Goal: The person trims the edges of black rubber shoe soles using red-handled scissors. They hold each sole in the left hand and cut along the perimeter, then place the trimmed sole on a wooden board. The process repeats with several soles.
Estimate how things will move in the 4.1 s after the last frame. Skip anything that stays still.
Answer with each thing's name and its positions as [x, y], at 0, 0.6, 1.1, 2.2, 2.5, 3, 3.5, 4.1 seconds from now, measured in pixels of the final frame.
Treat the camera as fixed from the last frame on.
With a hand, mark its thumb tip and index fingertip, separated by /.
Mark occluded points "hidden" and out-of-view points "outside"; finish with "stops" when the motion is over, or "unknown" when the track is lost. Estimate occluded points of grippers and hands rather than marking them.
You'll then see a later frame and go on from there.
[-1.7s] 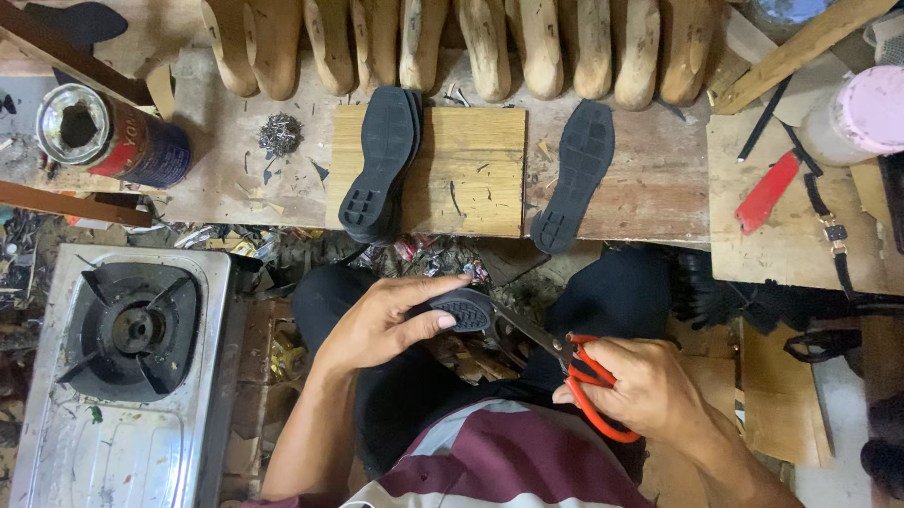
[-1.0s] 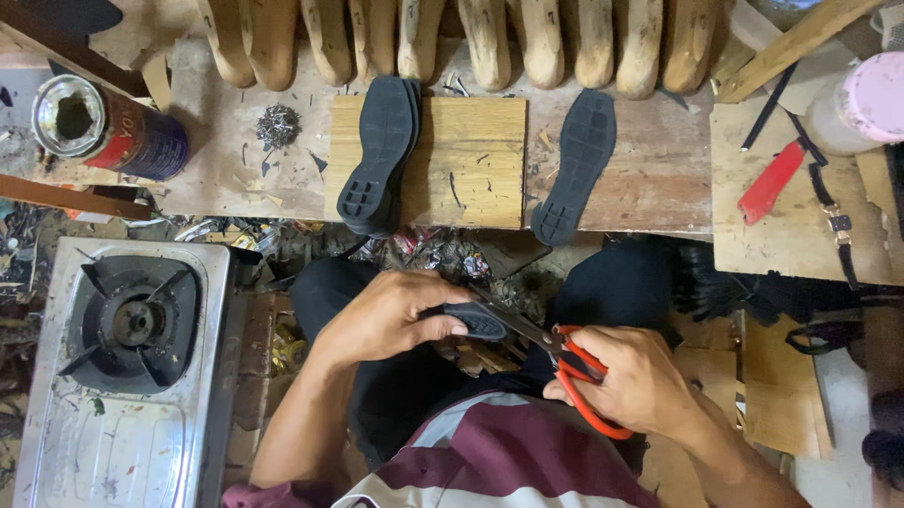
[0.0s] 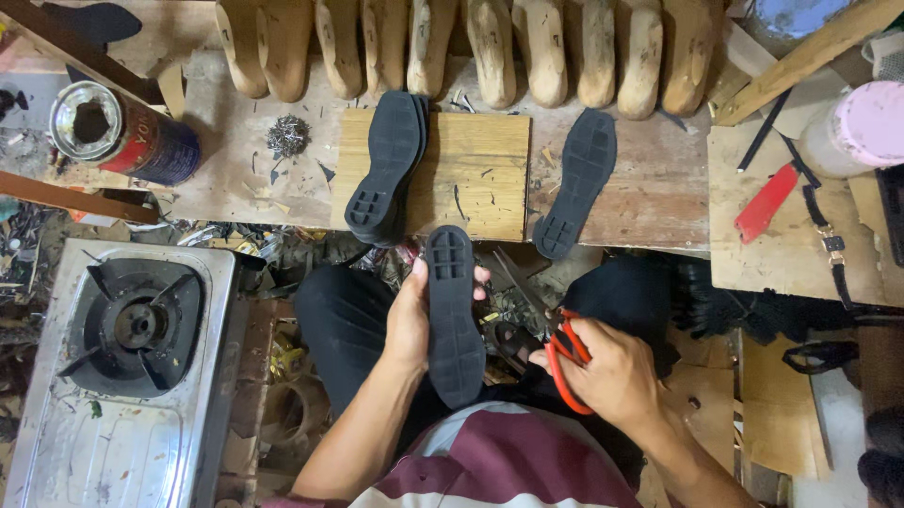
red-handled scissors: [551, 327] [539, 328] [545, 331] [569, 337] [571, 327] [551, 342] [549, 351] [556, 354]
black rubber shoe sole: [453, 316] [496, 323] [456, 339] [443, 362] [440, 255] [385, 165] [374, 161] [382, 154]
left hand: [417, 262]/[465, 258] [468, 297]/[489, 266] [436, 280]/[477, 257] [445, 304]/[488, 292] [390, 276]/[357, 215] [383, 222]/[345, 213] [380, 210]/[340, 211] [411, 220]/[377, 199]
right hand: [536, 355]/[566, 336] [522, 353]/[557, 332] [529, 361]/[562, 333] [564, 376]/[587, 333] [564, 362]/[584, 330] [555, 364]/[563, 340] [548, 370]/[561, 349] [541, 367]/[564, 354]

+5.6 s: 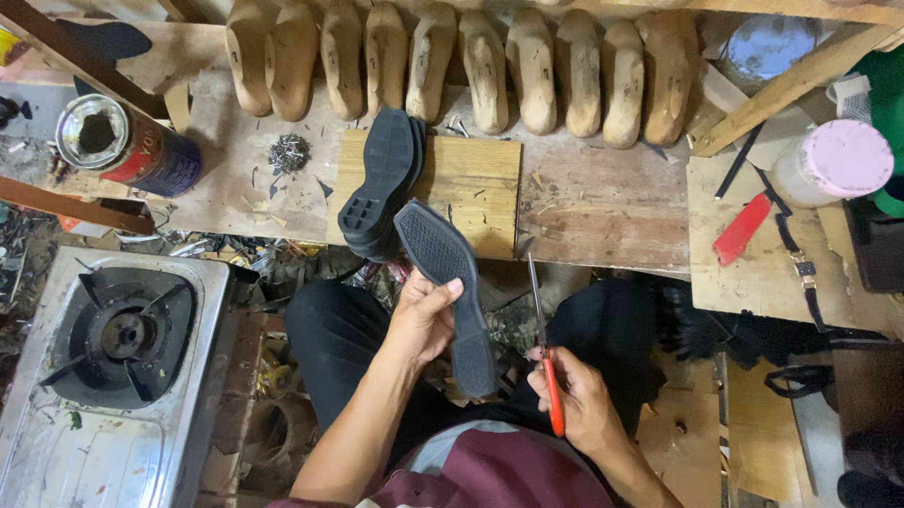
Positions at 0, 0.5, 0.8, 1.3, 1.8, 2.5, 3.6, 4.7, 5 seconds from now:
red-handled scissors: [545, 350] [524, 352] [521, 349] [525, 354] [524, 351] [528, 348] [541, 370] [549, 340] [620, 304]
black rubber shoe sole: [452, 294] [473, 332] [474, 336] [474, 308] [478, 323] [465, 321] [449, 330] [498, 367] [547, 310]
left hand: [460, 287]/[457, 262] [479, 328]/[482, 294] [477, 338]/[482, 301] [460, 307]/[471, 283] [466, 320]/[479, 296] [453, 313]/[465, 302] [439, 327]/[454, 318] [496, 358]/[510, 334] [492, 379]/[518, 367]
right hand: [533, 375]/[532, 360] [510, 382]/[528, 372] [504, 382]/[531, 365] [510, 383]/[531, 367] [514, 380]/[529, 366] [513, 385]/[535, 355] [531, 403]/[552, 373] [529, 378]/[542, 359] [564, 336]/[574, 340]

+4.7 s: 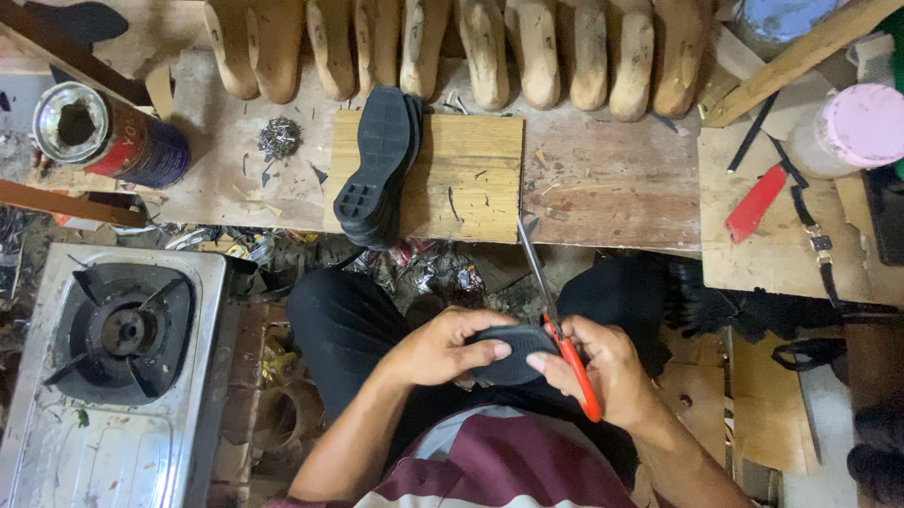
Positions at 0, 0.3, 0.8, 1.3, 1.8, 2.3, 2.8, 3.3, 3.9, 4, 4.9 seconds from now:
red-handled scissors: [557, 325] [630, 288] [551, 337] [538, 347] [535, 347] [533, 347] [533, 348] [534, 345] [538, 356] stops
black rubber shoe sole: [506, 354] [555, 296] [397, 263] [411, 275] [409, 277] [407, 277] [405, 278] [408, 276] [402, 274] [401, 274] [433, 287]
left hand: [504, 345]/[517, 320] [500, 368]/[527, 354] [421, 280]/[404, 237] [429, 290]/[415, 249] [424, 293]/[407, 248] [424, 293]/[408, 250] [424, 295]/[410, 255] [421, 291]/[408, 249] [421, 293]/[419, 266] [421, 296]/[419, 268] [432, 295]/[430, 249]
right hand: [538, 363]/[550, 344] [573, 322]/[583, 325] [529, 371]/[543, 334] [519, 387]/[540, 345] [521, 389]/[543, 363] [521, 389]/[546, 366] [524, 388]/[545, 363] [520, 388]/[548, 362] [522, 399]/[551, 367] [524, 398]/[549, 361] [520, 394]/[544, 359]

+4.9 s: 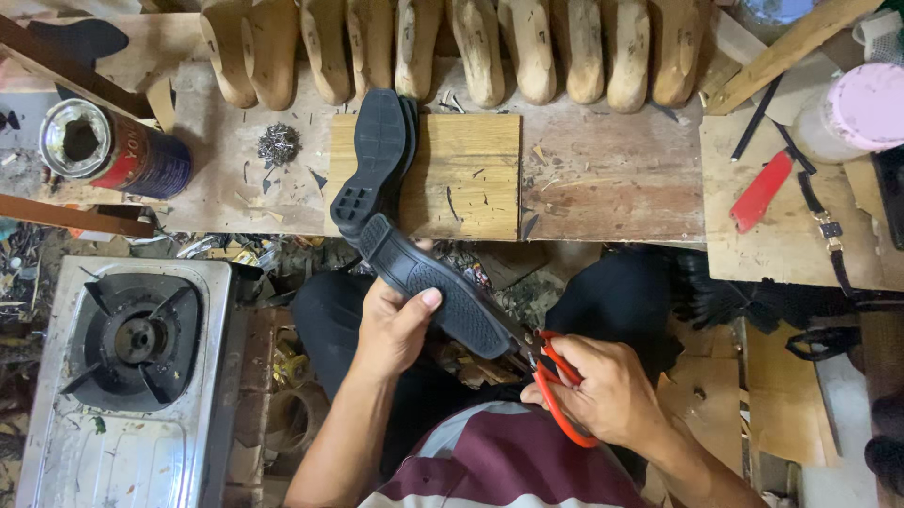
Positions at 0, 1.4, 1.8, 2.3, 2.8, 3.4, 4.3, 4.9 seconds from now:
red-handled scissors: [538, 356] [549, 349] [543, 346] [535, 330] [565, 357] [565, 362] [543, 337] [539, 328]
black rubber shoe sole: [434, 288] [429, 289] [464, 301] [488, 319] [456, 309] [452, 318] [469, 331] [461, 350]
left hand: [433, 296]/[430, 250] [460, 318]/[445, 260] [438, 284]/[439, 262] [477, 321]/[479, 270] [448, 323]/[459, 276] [446, 331]/[465, 291] [466, 277]/[469, 274] [419, 264]/[456, 264]
right hand: [525, 392]/[548, 357] [530, 388]/[554, 369] [524, 372]/[552, 365] [518, 365]/[539, 334] [554, 397]/[580, 364] [558, 407]/[578, 364] [529, 367]/[555, 344] [522, 357]/[547, 337]

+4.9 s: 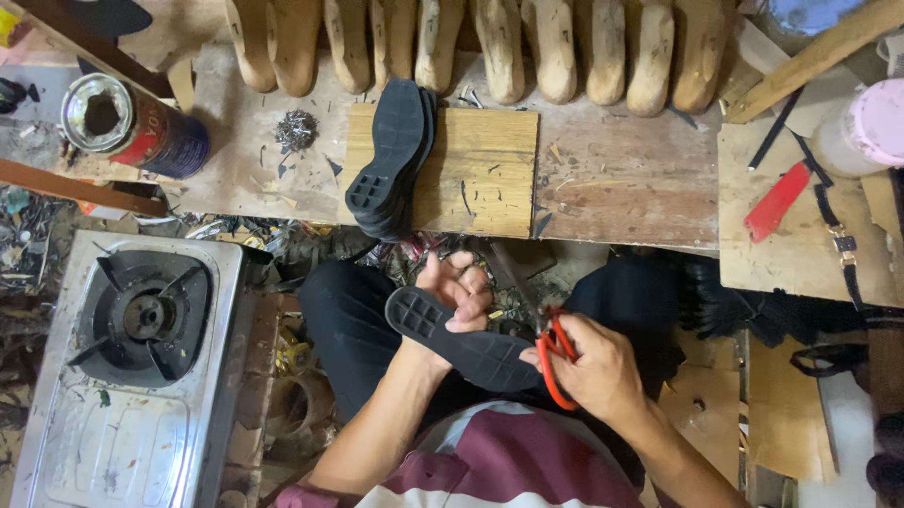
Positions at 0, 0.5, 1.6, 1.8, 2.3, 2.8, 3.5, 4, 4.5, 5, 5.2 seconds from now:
red-handled scissors: [544, 327] [585, 301] [579, 269] [579, 246] [588, 197] [592, 188] stops
black rubber shoe sole: [466, 343] [492, 302] [390, 150] [389, 151] [404, 146] [442, 148] [557, 252] [791, 452] outside outside outside
stack of black rubber soles: [397, 168] [397, 168] [397, 168] [397, 168] [403, 167] [433, 163] [535, 263] [751, 448] outside outside outside
left hand: [428, 255]/[466, 257] [394, 256]/[447, 239] [365, 168]/[354, 153] [374, 146]/[368, 140] [436, 145]/[416, 153] [456, 177]/[433, 112] [549, 252]/[553, 222] [549, 176]/[559, 162] [525, 155]/[517, 142] [514, 168]/[517, 157] [519, 170]/[521, 157]
right hand: [525, 354]/[552, 335] [549, 342]/[559, 317] [559, 306]/[575, 291] [570, 268]/[592, 260] [576, 206]/[606, 191] [569, 273]/[585, 252] [541, 293]/[592, 248] [800, 473]/[787, 457] outside outside outside

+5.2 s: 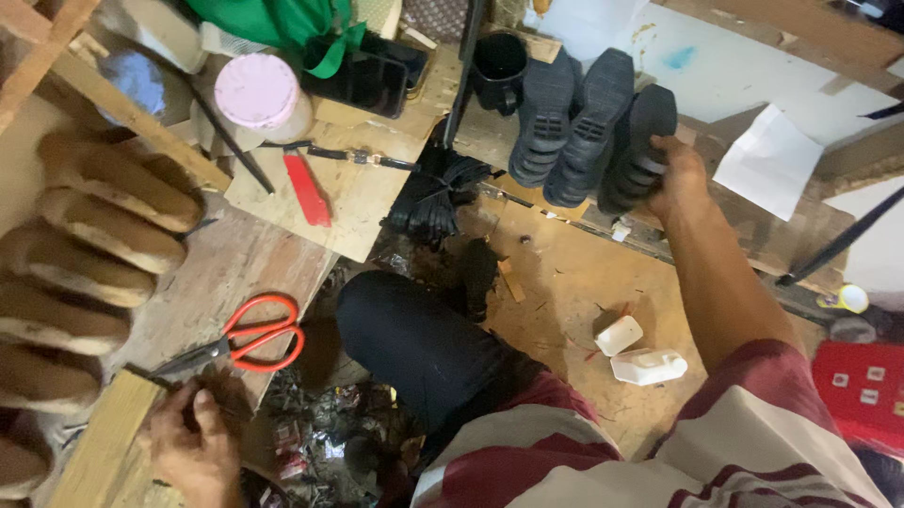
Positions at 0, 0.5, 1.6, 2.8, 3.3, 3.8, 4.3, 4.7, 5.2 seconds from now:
stack of black rubber soles: [637, 151] [619, 164] [619, 164] [619, 164] [619, 164] [619, 164] [619, 164] [619, 164] hidden
stack of black rubber soles: hidden hidden hidden hidden hidden [476, 317] outside outside outside
left hand: [204, 390]/[194, 380] [209, 382]/[194, 377] [339, 291]/[304, 267] [346, 288]/[311, 265] [346, 265]/[310, 251] [419, 401]/[379, 352] outside/[240, 496] outside/[120, 503] outside
right hand: [643, 106]/[633, 108] [688, 94]/[705, 70] [446, 315]/[450, 299] [451, 298]/[452, 281] [439, 306]/[436, 282] [481, 324]/[467, 304] [327, 474]/[320, 438] [335, 500]/[332, 472] [268, 360]/[255, 332]

